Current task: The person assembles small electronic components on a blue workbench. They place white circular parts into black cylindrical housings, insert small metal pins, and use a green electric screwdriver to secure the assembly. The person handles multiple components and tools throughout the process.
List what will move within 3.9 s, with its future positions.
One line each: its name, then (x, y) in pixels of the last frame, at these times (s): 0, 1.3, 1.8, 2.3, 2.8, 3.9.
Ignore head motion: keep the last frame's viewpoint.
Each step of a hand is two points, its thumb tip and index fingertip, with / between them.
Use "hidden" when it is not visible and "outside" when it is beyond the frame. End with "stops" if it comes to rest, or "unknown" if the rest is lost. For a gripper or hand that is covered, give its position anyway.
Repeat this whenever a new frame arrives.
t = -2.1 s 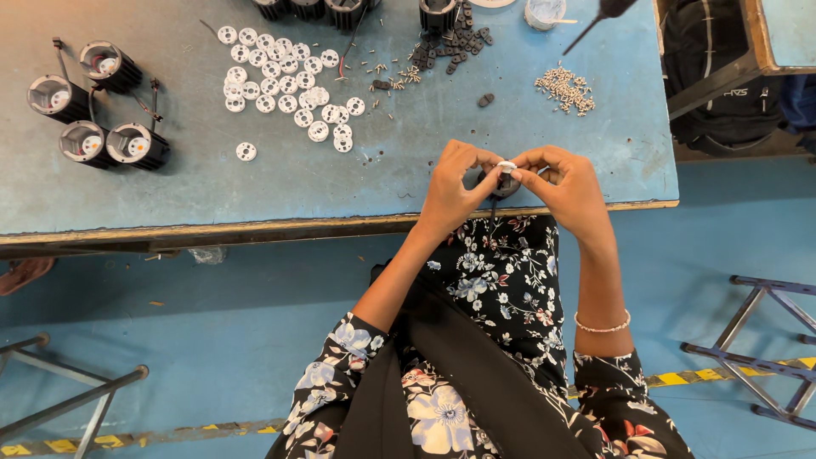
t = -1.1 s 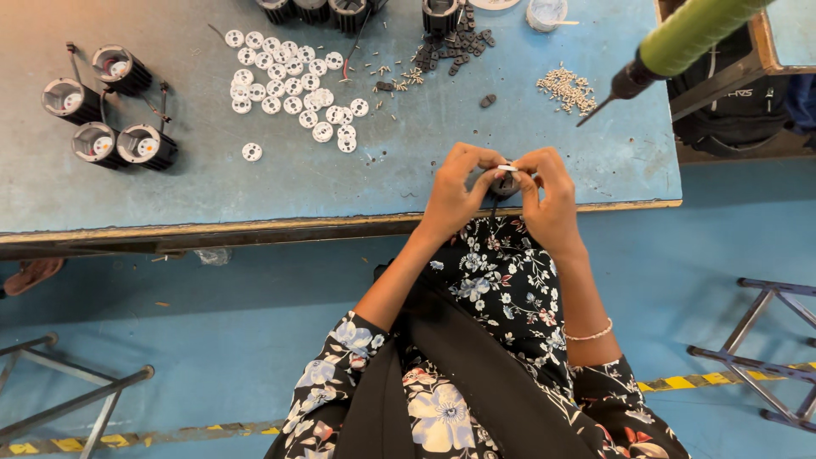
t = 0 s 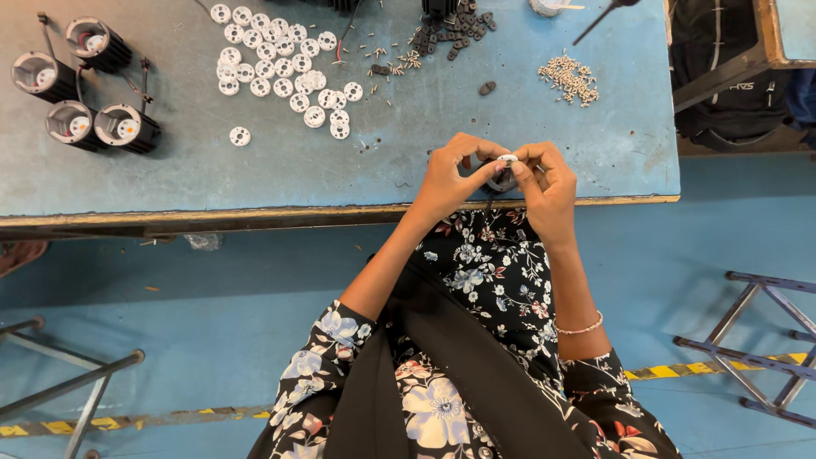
black cylindrical housing with cable: (502, 176) (505, 155) (501, 164) stops
thin white applicator stick: (570, 8) (570, 8) (570, 8) (565, 10) hidden (538, 62)
left hand: (502, 164)/(503, 155) (493, 157)/(492, 147) (493, 152)/(496, 139) stops
right hand: (514, 162)/(513, 159) (488, 174)/(506, 125) (520, 147)/(517, 141) (571, 14)/(575, 8) (568, 7)/(569, 10) (563, 72)/(553, 70)

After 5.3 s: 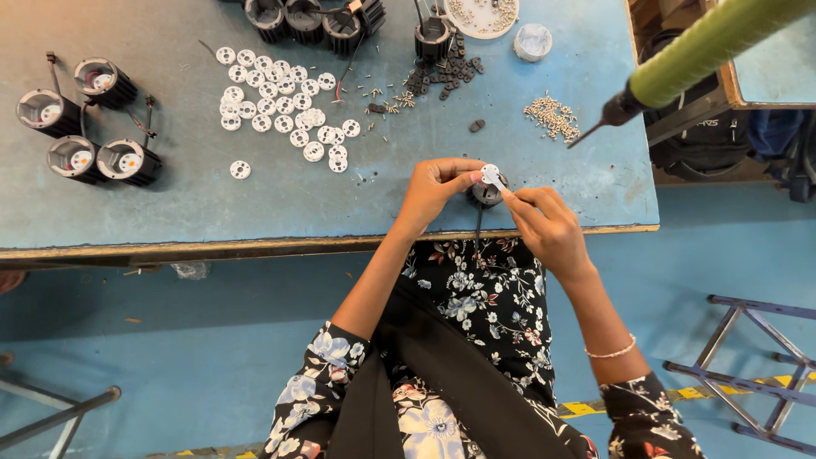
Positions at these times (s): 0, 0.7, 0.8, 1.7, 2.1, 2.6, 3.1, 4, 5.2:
thin white applicator stick: (501, 186) (504, 180) (507, 179) (510, 185) (525, 137) (540, 47) stops
left hand: (477, 174)/(485, 167) (475, 173)/(482, 166) (476, 173)/(482, 167) (477, 174)/(482, 167) (477, 174)/(482, 166) (481, 176)/(484, 166) (480, 176)/(484, 163) (478, 186)/(478, 175) (478, 183)/(471, 176)
right hand: (513, 208)/(505, 189) (521, 196)/(515, 181) (522, 190)/(519, 174) (523, 196)/(522, 186) (545, 154)/(540, 148) (549, 54)/(552, 40) (512, 182)/(511, 165) (504, 176)/(498, 170) (495, 173)/(494, 170)

